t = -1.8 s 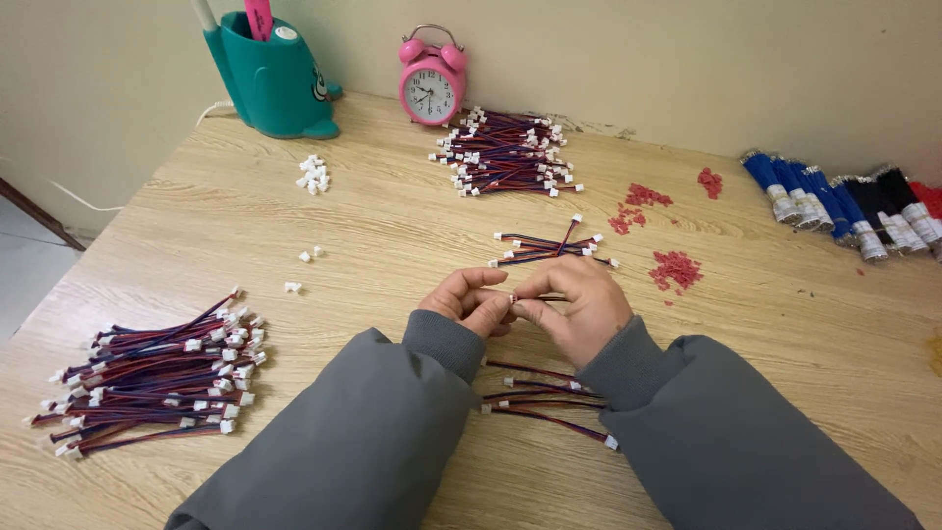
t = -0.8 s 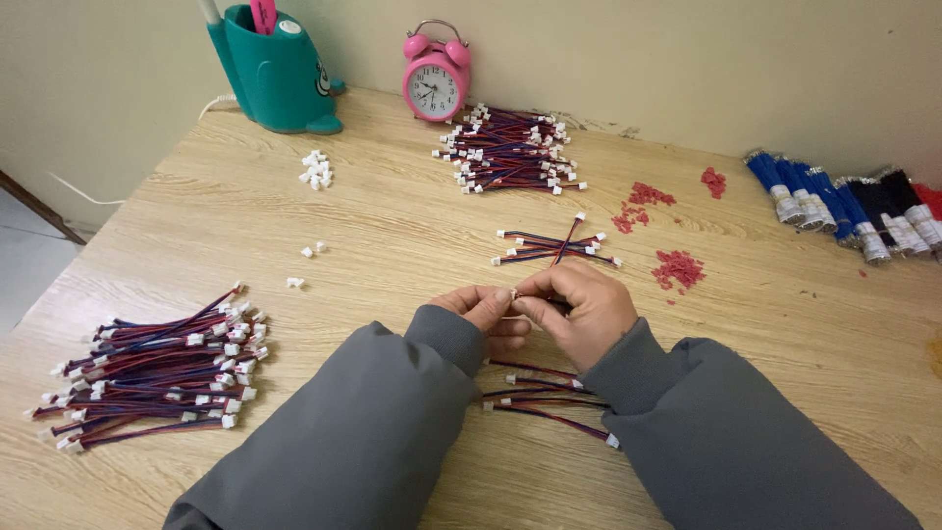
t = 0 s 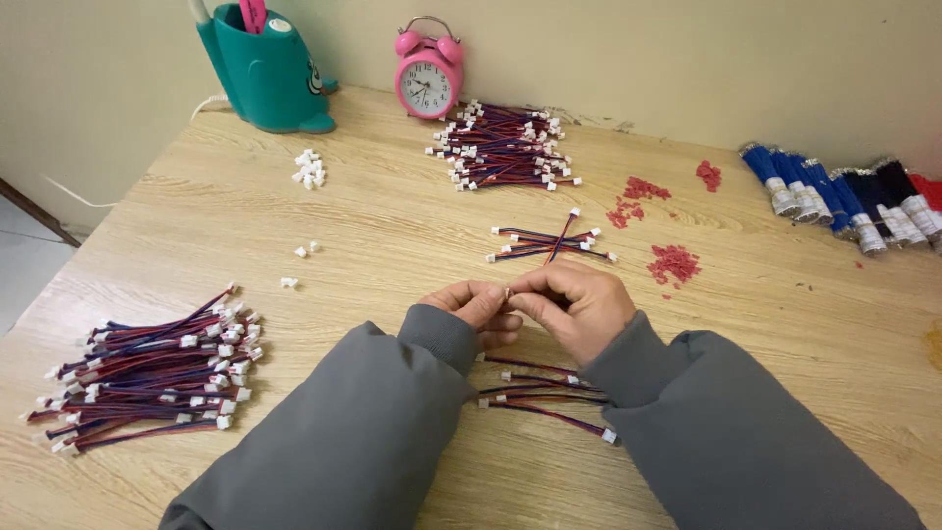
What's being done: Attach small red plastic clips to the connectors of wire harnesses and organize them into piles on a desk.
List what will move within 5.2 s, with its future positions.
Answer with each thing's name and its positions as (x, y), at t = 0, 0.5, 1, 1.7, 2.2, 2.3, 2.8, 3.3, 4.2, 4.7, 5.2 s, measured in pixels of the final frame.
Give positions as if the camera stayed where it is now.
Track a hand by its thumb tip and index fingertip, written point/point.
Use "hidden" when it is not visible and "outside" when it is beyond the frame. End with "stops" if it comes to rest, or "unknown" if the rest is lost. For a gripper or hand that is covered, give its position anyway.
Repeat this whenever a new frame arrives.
red and blue wire harness with white connectors: (533, 296) (535, 296) (533, 297) (544, 306) (531, 345) (529, 363) stops
red and blue wire harness with white connectors: (561, 237) (561, 237) (561, 237) (561, 237) (541, 265) (540, 265) (548, 286) (550, 296) (548, 307) (542, 318) (542, 315)
left hand: (501, 290)/(503, 300) (504, 291)/(507, 302) (501, 288)/(507, 299) (502, 298)/(505, 309) (489, 298)/(491, 319) (487, 296)/(489, 310) (501, 295)/(500, 296) (499, 296)/(497, 285) stops
right hand: (514, 293)/(513, 289) (523, 297)/(516, 289) (522, 296)/(512, 287) (549, 277)/(546, 267) (546, 268)/(552, 260) (544, 268)/(552, 261) (600, 236)/(596, 231) (673, 295)/(668, 288) (667, 288)/(664, 276) (598, 298)/(602, 288) (600, 275)/(601, 274)

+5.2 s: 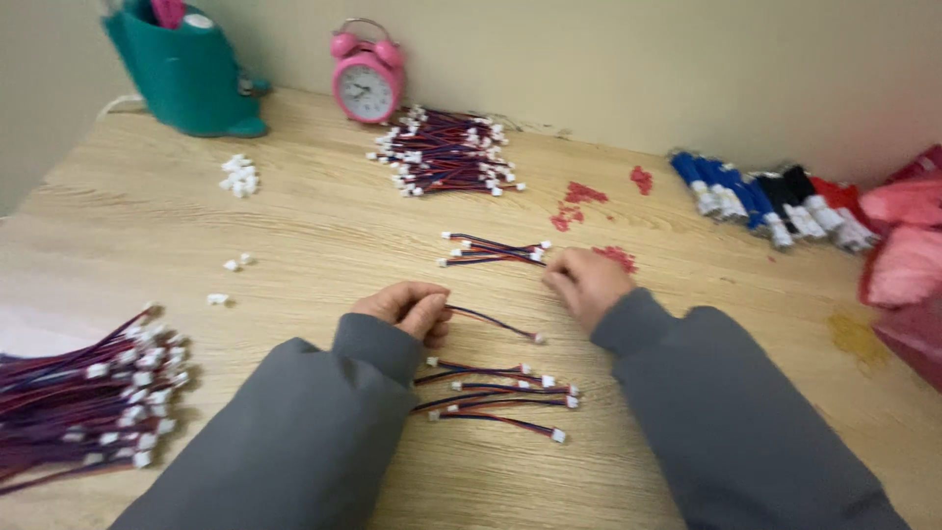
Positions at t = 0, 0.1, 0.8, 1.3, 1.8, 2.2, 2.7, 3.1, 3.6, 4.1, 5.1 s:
red and blue wire harness with white connectors: (490, 319) (491, 310) (476, 304) (455, 265) (450, 264) (451, 261) (460, 277) (458, 292) (459, 293) (471, 296) (476, 302)
left hand: (443, 299)/(446, 296) (444, 300)/(446, 293) (442, 297)/(445, 290) (401, 272)/(405, 263) (399, 270)/(401, 261) (397, 268)/(399, 261) (418, 277)/(419, 269) (430, 284)/(435, 278) (443, 290)/(442, 282) (447, 292)/(438, 274) (452, 300)/(443, 278)
right hand: (546, 277)/(548, 275) (545, 278)/(548, 272) (490, 283)/(490, 266) (515, 290)/(513, 276) (490, 293)/(490, 290) (514, 272)/(516, 264) (498, 268)/(491, 261) (474, 296)/(473, 277) (470, 306)/(470, 287) (460, 297)/(455, 285) (456, 304)/(457, 295)

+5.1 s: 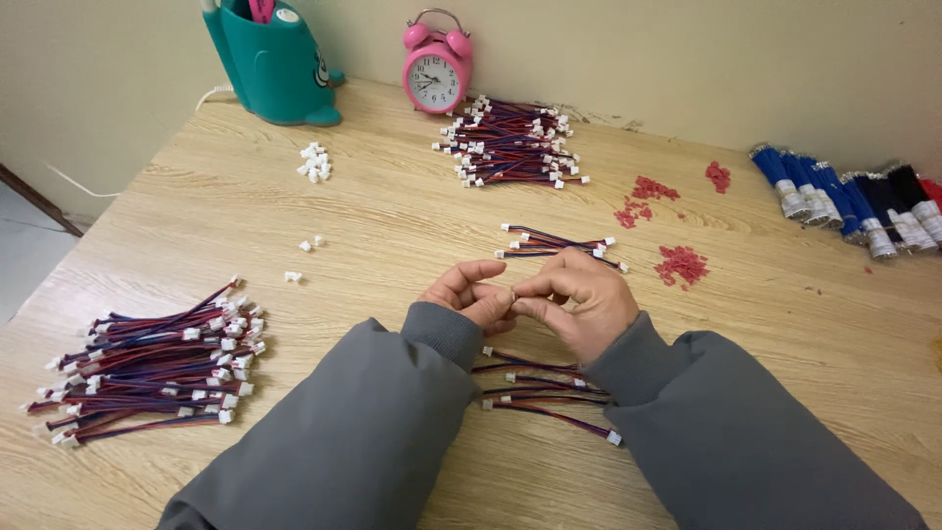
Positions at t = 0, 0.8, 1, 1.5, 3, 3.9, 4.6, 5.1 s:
red and blue wire harness with white connectors: (533, 296) (537, 305) (559, 322) (549, 316) (539, 337) stops
red and blue wire harness with white connectors: (548, 250) (548, 250) (548, 250) (530, 259) (524, 283) (561, 282) stops
red and blue wire harness with white connectors: hidden hidden hidden hidden (540, 280) (581, 255) stops
left hand: (509, 293)/(500, 270) (507, 298)/(510, 274) (504, 300)/(496, 264) (501, 294)/(498, 275) (488, 282)/(488, 272) (491, 295)/(502, 284) stops
right hand: (514, 297)/(516, 287) (523, 307)/(520, 301) (553, 270)/(549, 259) (544, 258)/(552, 253) (554, 298)/(565, 288) (699, 269)/(679, 263) (680, 291)/(670, 283) (663, 286)/(663, 292)

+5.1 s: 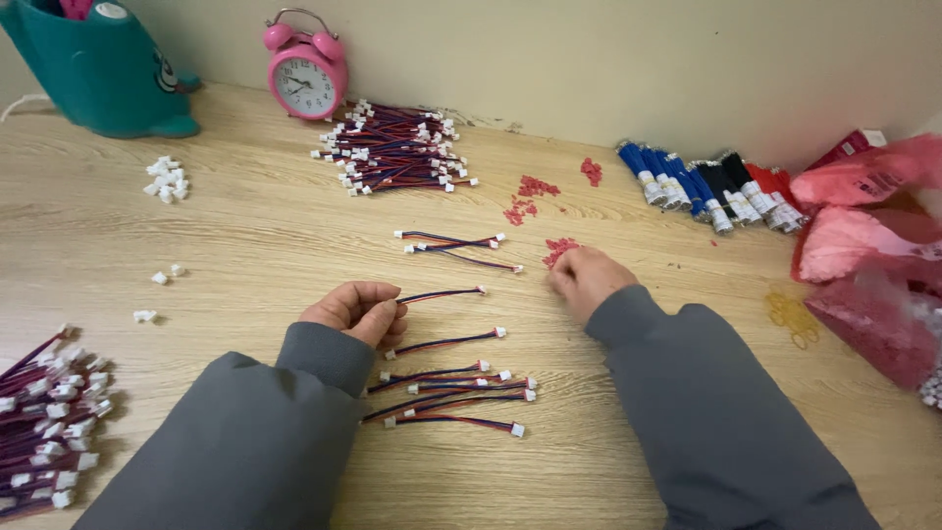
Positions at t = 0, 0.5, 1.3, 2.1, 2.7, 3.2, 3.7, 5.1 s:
red and blue wire harness with white connectors: (439, 293) (429, 300) (414, 296) (435, 297) (433, 300) (434, 302) (436, 304) (457, 335)
left hand: (393, 304)/(397, 294) (398, 297)/(399, 289) (399, 294)/(399, 285) (402, 301)/(397, 280) (399, 302)/(392, 276) (399, 304)/(395, 276) (405, 308)/(397, 271) (393, 320)/(408, 303)
right hand: (552, 276)/(553, 281) (452, 279)/(448, 269) (420, 298)/(421, 281) (404, 304)/(406, 286) (408, 305)/(403, 300) (414, 306)/(406, 298) (418, 310)/(414, 299) (475, 262)/(473, 247)

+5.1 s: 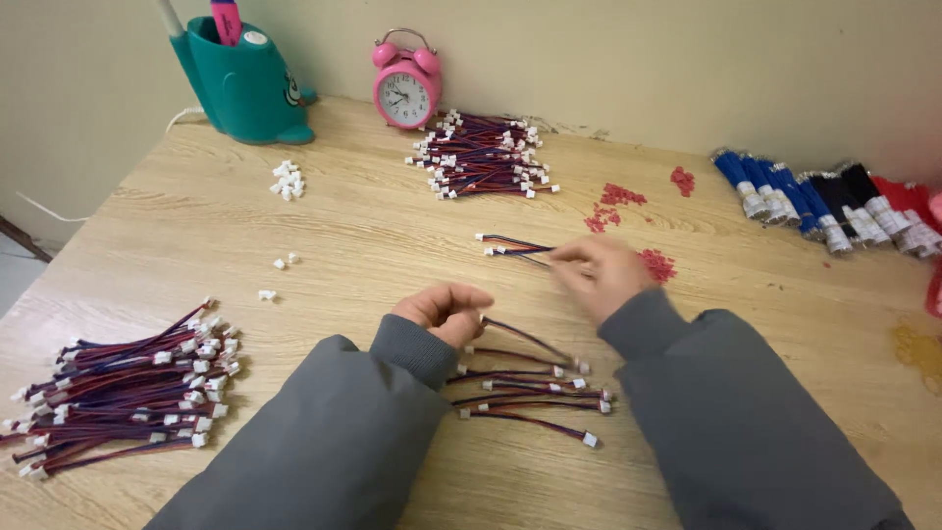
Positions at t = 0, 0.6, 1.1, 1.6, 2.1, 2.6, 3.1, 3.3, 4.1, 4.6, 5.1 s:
red and blue wire harness with white connectors: (533, 340) (517, 357) stops
red and blue wire harness with white connectors: (542, 261) (510, 292) (529, 305) (530, 311) (532, 312) (530, 316) stops
left hand: (472, 319)/(487, 304) (469, 294)/(459, 266) (469, 292)/(473, 294) (473, 295)/(474, 295) stops
right hand: (554, 269)/(553, 254) (545, 297)/(558, 294) (692, 296)/(699, 287) (648, 293)/(656, 291) (661, 287)/(664, 288) (654, 288)/(665, 291) (662, 278)/(672, 272) (663, 284)/(664, 271) (667, 296)/(655, 287) (640, 294)/(645, 295) (637, 278)/(641, 271)

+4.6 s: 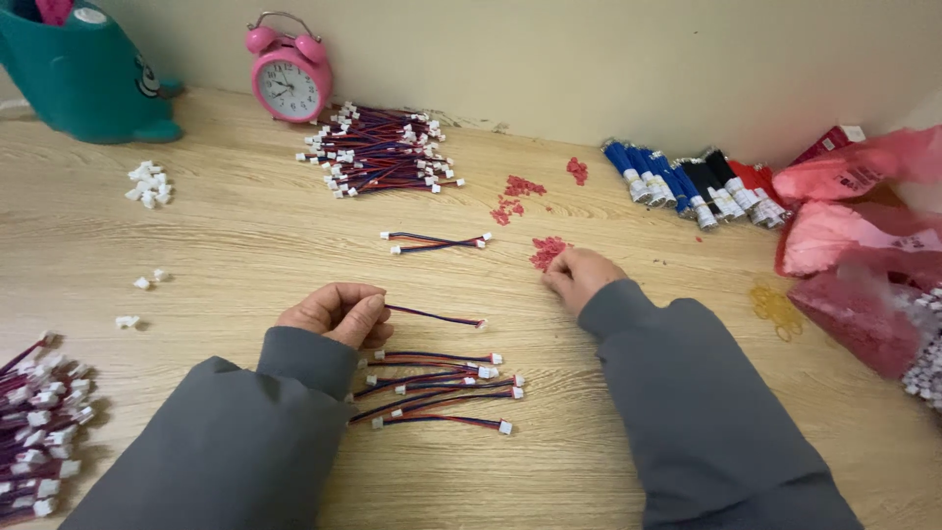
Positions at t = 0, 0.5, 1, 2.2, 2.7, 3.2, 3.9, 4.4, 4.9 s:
red and blue wire harness with white connectors: (433, 315) (433, 316) (433, 316) (384, 287) (378, 290) (378, 293) (391, 295) (435, 363) (435, 363)
left hand: (379, 299)/(383, 300) (383, 300)/(384, 297) (378, 300)/(384, 297) (360, 282)/(364, 290) (366, 283)/(375, 292) (365, 283)/(377, 293) (375, 286)/(383, 298) (384, 296)/(385, 302) (375, 303)/(377, 288)
right hand: (546, 280)/(551, 280) (541, 265)/(545, 257) (542, 284)/(553, 284) (394, 292)/(386, 283) (368, 289)/(365, 286) (367, 289)/(372, 292) (387, 295)/(380, 288) (443, 237)/(451, 223) (430, 239)/(436, 240)

